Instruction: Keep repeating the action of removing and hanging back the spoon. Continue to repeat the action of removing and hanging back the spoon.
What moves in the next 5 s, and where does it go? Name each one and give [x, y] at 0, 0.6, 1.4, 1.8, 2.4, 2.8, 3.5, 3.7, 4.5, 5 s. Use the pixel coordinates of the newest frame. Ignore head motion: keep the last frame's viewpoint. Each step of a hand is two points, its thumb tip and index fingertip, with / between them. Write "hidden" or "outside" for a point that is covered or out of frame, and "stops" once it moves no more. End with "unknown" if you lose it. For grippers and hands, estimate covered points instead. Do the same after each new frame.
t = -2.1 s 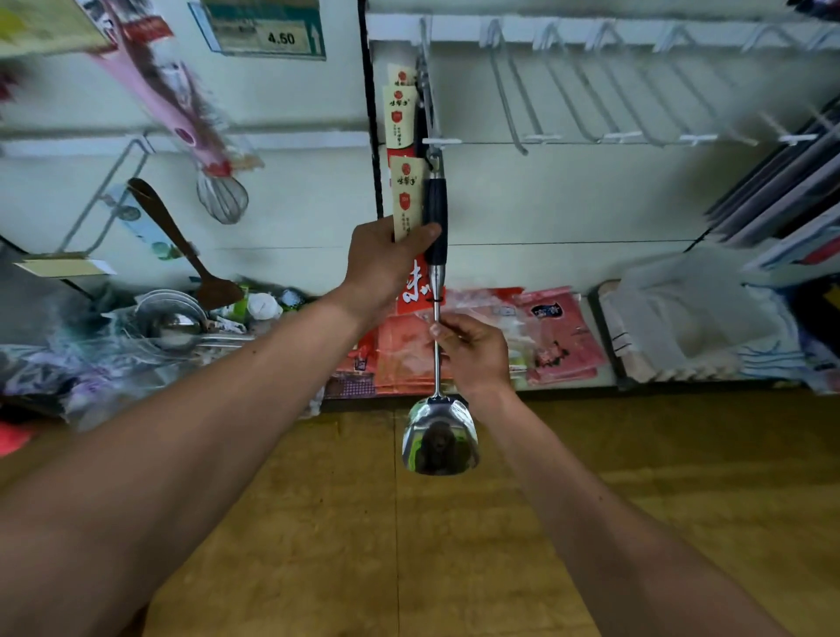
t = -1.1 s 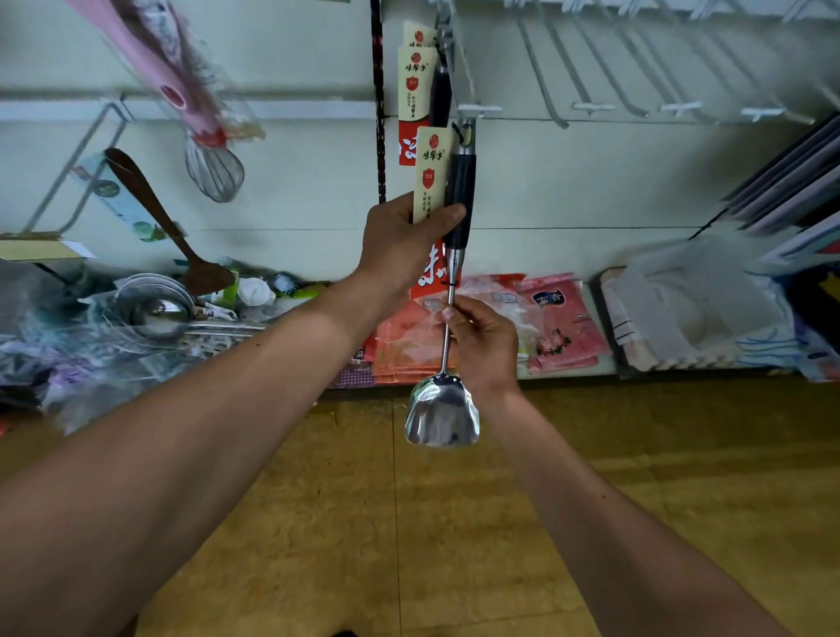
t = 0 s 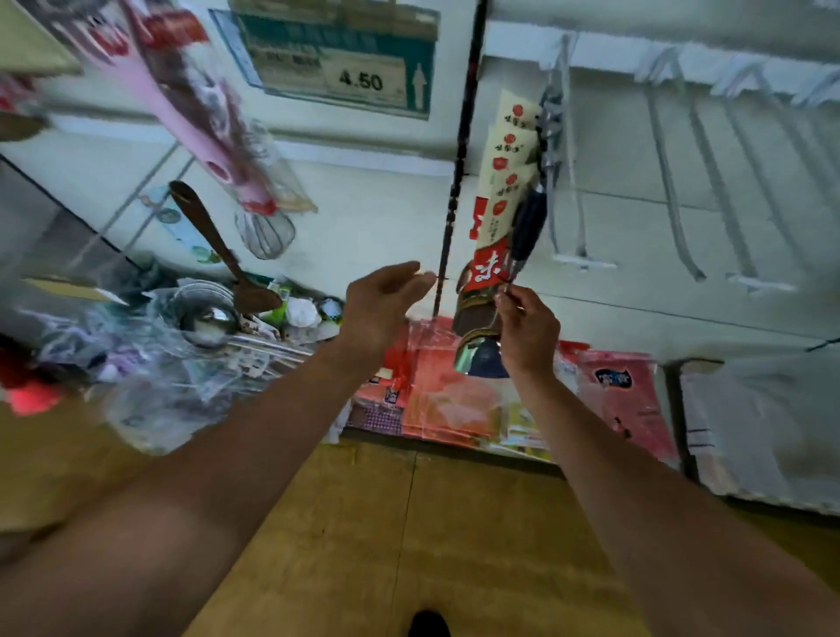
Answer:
left hand: [431, 280]/[419, 270] outside outside outside outside outside outside outside outside outside
right hand: [504, 293]/[503, 290] [37, 458]/[85, 409] outside outside outside outside outside outside outside outside

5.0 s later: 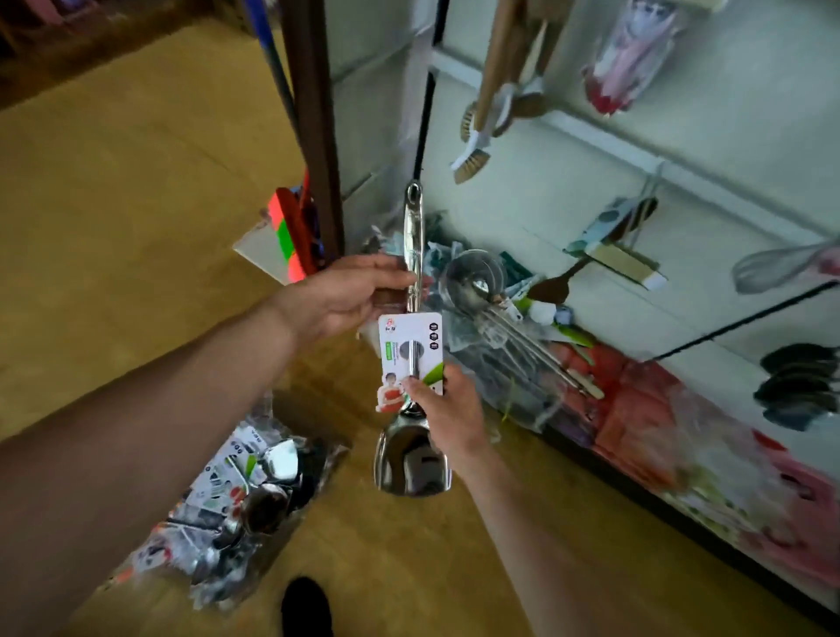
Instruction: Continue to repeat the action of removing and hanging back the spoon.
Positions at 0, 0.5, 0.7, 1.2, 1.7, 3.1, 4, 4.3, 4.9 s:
steel spatula with white card: [412, 352] [835, 475] outside outside outside outside hidden hidden hidden
left hand: [414, 283]/[422, 278] outside outside outside outside outside [453, 405]/[395, 378] [233, 473]/[184, 442] outside
right hand: [402, 385]/[410, 380] [764, 496]/[775, 490] outside outside outside outside [493, 390]/[482, 340] [299, 454]/[299, 392] [117, 428]/[128, 380]

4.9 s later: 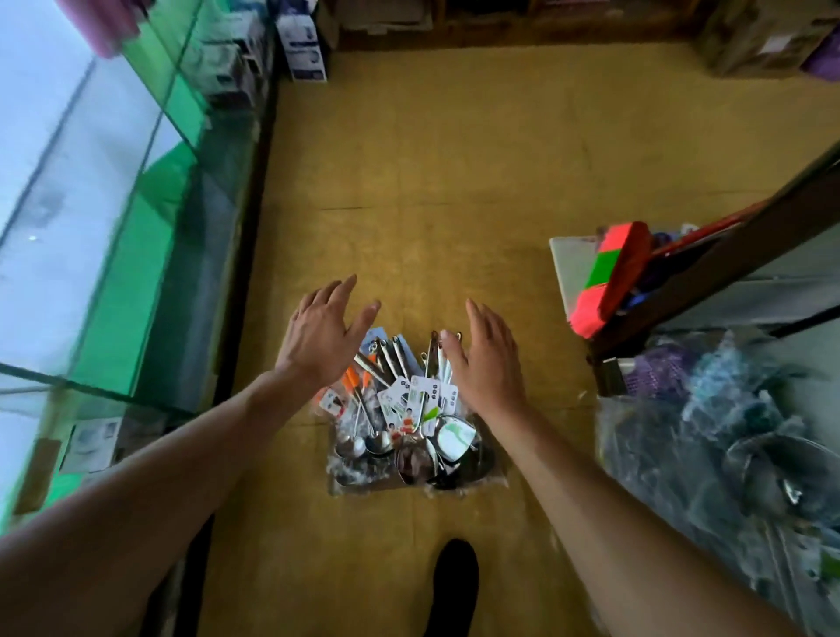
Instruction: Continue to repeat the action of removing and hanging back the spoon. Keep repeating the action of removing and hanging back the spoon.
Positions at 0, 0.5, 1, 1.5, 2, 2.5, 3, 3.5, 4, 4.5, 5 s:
steel spatula with white card: [425, 395] [425, 395] [426, 392] [422, 389] [446, 331] [564, 307] [831, 472] outside hidden hidden hidden
left hand: [375, 299]/[351, 270] [420, 333]/[405, 324] [433, 363]/[423, 359] [432, 364]/[429, 367] [459, 291]/[451, 296] [584, 260]/[570, 265] outside outside unknown
right hand: [445, 331]/[472, 300] [433, 379]/[452, 363] [418, 407]/[444, 395] [414, 393]/[427, 402] [450, 345]/[447, 366] [545, 323]/[546, 329] [764, 468]/[764, 465] outside unknown

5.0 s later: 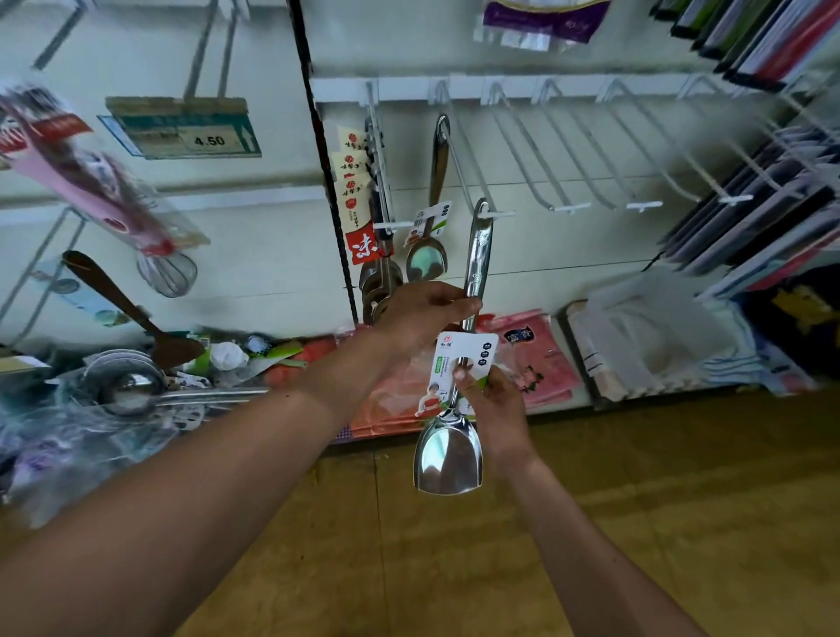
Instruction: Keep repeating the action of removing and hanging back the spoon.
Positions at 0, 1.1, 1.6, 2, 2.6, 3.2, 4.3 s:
steel spatula with white card: [463, 359] [473, 335] [457, 259] [450, 248] [419, 243] stops
left hand: [479, 304]/[473, 303] [471, 306]/[470, 302] [445, 219]/[446, 221] [450, 222]/[433, 225] [161, 390]/[134, 388] outside outside
right hand: [454, 375]/[455, 369] [464, 356]/[462, 349] [451, 269]/[452, 283] [443, 273]/[454, 265] [195, 410]/[206, 398] outside outside

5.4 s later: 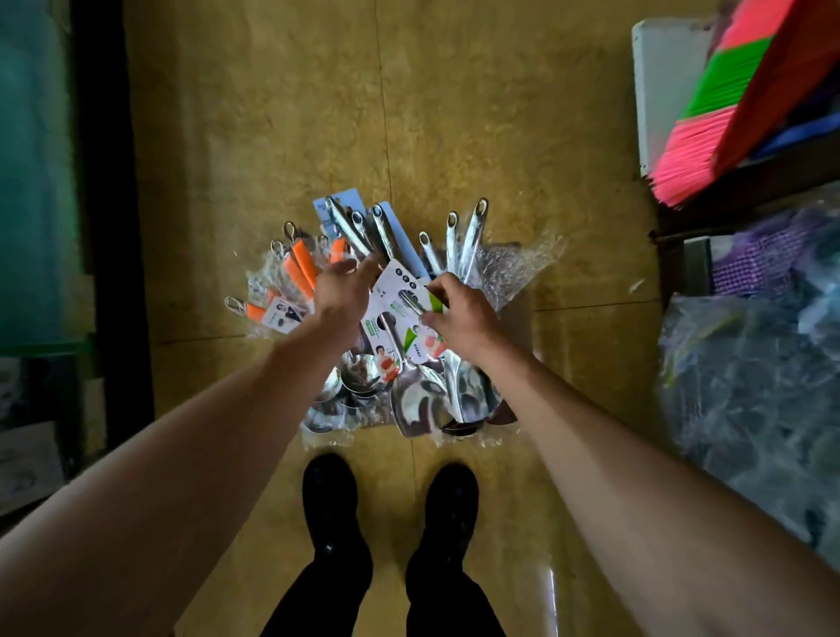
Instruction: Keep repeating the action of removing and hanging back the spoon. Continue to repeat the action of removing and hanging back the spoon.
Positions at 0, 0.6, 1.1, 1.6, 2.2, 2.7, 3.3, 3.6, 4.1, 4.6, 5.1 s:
steel spatula with white card: [406, 297] [617, 252] outside outside hidden hidden hidden hidden hidden hidden hidden
left hand: [392, 235]/[381, 262] [650, 150]/[623, 147] outside outside unknown
right hand: [422, 316]/[427, 295] [558, 311]/[566, 287] outside outside outside unknown

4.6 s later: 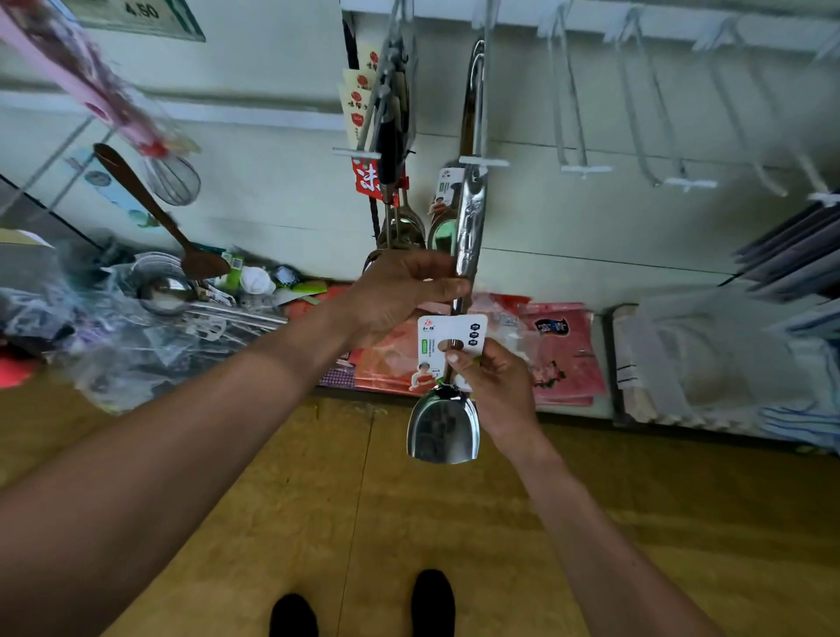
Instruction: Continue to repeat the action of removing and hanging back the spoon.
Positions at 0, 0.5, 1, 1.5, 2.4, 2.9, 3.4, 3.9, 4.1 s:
steel spatula with white card: [453, 341] [455, 336] [459, 255] [462, 209] hidden hidden hidden hidden hidden
left hand: [464, 292]/[464, 279] [467, 293]/[469, 281] [467, 203]/[462, 208] [451, 200]/[436, 186] outside outside outside outside outside
right hand: [448, 355]/[447, 342] [453, 347]/[450, 336] [450, 264]/[461, 263] [452, 225]/[472, 222] outside outside outside outside outside

